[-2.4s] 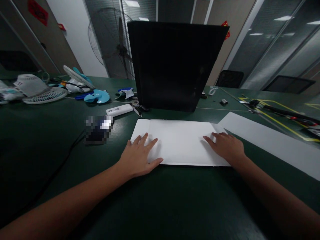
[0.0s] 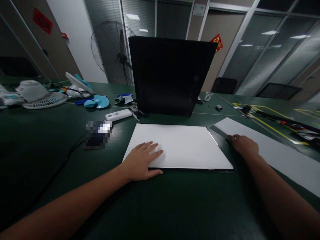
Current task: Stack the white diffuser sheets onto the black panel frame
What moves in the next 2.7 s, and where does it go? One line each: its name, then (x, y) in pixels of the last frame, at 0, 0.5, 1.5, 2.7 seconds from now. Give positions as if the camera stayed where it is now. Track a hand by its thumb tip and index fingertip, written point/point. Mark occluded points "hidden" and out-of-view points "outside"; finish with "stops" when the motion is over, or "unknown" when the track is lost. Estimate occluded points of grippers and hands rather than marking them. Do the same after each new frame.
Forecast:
translucent white diffuser sheet: (270, 151) (265, 154) (183, 149) (178, 147)
left hand: (161, 173)/(163, 152) (160, 168)/(161, 153) (149, 158)/(148, 161) (164, 170)/(164, 159)
right hand: (230, 135)/(233, 139) (231, 129)/(233, 132) (217, 135)/(220, 137) (207, 139)/(214, 143)

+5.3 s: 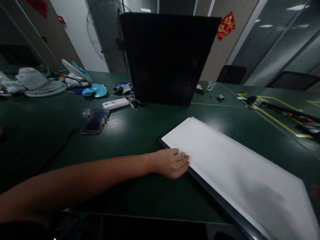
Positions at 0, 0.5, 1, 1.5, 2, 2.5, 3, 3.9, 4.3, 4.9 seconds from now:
black panel frame: (215, 195) (228, 168) (189, 161) (174, 138) (172, 159) stops
translucent white diffuser sheet: (235, 170) (266, 152) (257, 144) (248, 135) (169, 131) (169, 136) stops
matte white diffuser sheet: hidden hidden hidden hidden (252, 135) (252, 135) (252, 135) (262, 140) (234, 141) (193, 138)
left hand: (185, 168)/(188, 167) (204, 154)/(214, 151) (156, 172)/(165, 158) (154, 155)/(162, 143) (157, 160)/(162, 149) (155, 159)/(156, 148) (154, 160)/(155, 145) (153, 161)/(159, 150) (153, 161)/(161, 149) (155, 150)/(156, 131)

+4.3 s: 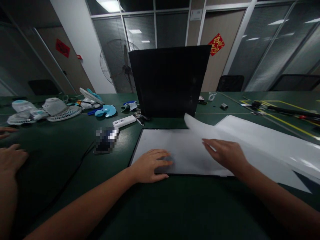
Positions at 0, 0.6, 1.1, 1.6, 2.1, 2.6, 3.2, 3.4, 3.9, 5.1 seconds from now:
matte white diffuser sheet: (247, 152) (204, 150) (194, 151) (186, 151) (184, 151) stops
glossy white sheet: (278, 140) (278, 140) (278, 140) (278, 140) (278, 140) (278, 140) (278, 140) (278, 140) (278, 140) (280, 150)
left hand: (166, 178)/(172, 164) (167, 166)/(166, 145) (163, 158)/(156, 141) (158, 160)/(158, 146) (157, 157)/(155, 145) (160, 159)/(155, 147) (163, 164)/(158, 148) (167, 173)/(165, 151) (169, 177)/(166, 151) unknown
right hand: (207, 146)/(204, 142) (221, 136)/(224, 139) (213, 142)/(214, 142) (207, 146)/(204, 141) (213, 142)/(211, 140) (212, 142)/(210, 140) (230, 138)/(235, 134) (231, 138)/(234, 136) unknown

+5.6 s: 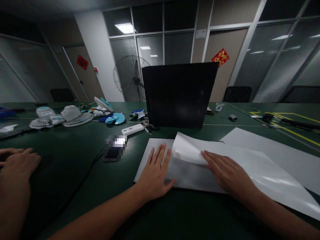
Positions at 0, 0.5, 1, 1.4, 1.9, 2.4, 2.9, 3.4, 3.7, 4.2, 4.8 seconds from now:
glossy white sheet: (242, 167) (219, 168) (197, 165) (194, 166) (195, 164) stops
translucent white diffuser sheet: (278, 150) (278, 150) (278, 150) (278, 150) (278, 150) (278, 150) (278, 150) (315, 173) (319, 173) (241, 155) (217, 166)
left hand: (174, 183)/(172, 151) (173, 179)/(181, 175) (163, 179)/(160, 179) (179, 199)/(181, 173) (177, 192)/(179, 170) (179, 194)/(181, 169) unknown
right hand: (212, 167)/(201, 155) (203, 181)/(193, 167) (228, 152)/(225, 151) (222, 156)/(217, 153) (240, 150)/(239, 145) (248, 150)/(253, 147) (244, 150)/(253, 147) (245, 149)/(254, 151) (260, 148)/(267, 149) (218, 158)/(215, 146) (209, 168)/(206, 157)

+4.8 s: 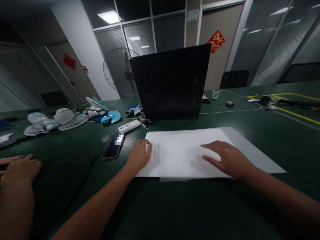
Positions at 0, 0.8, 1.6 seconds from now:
translucent white diffuser sheet: (210, 153) (189, 154) (188, 154)
left hand: (151, 144)/(150, 144) (153, 148)/(149, 138) (152, 145)/(149, 138)
right hand: (206, 156)/(203, 146) (224, 140)/(227, 138) (222, 141)/(227, 139)

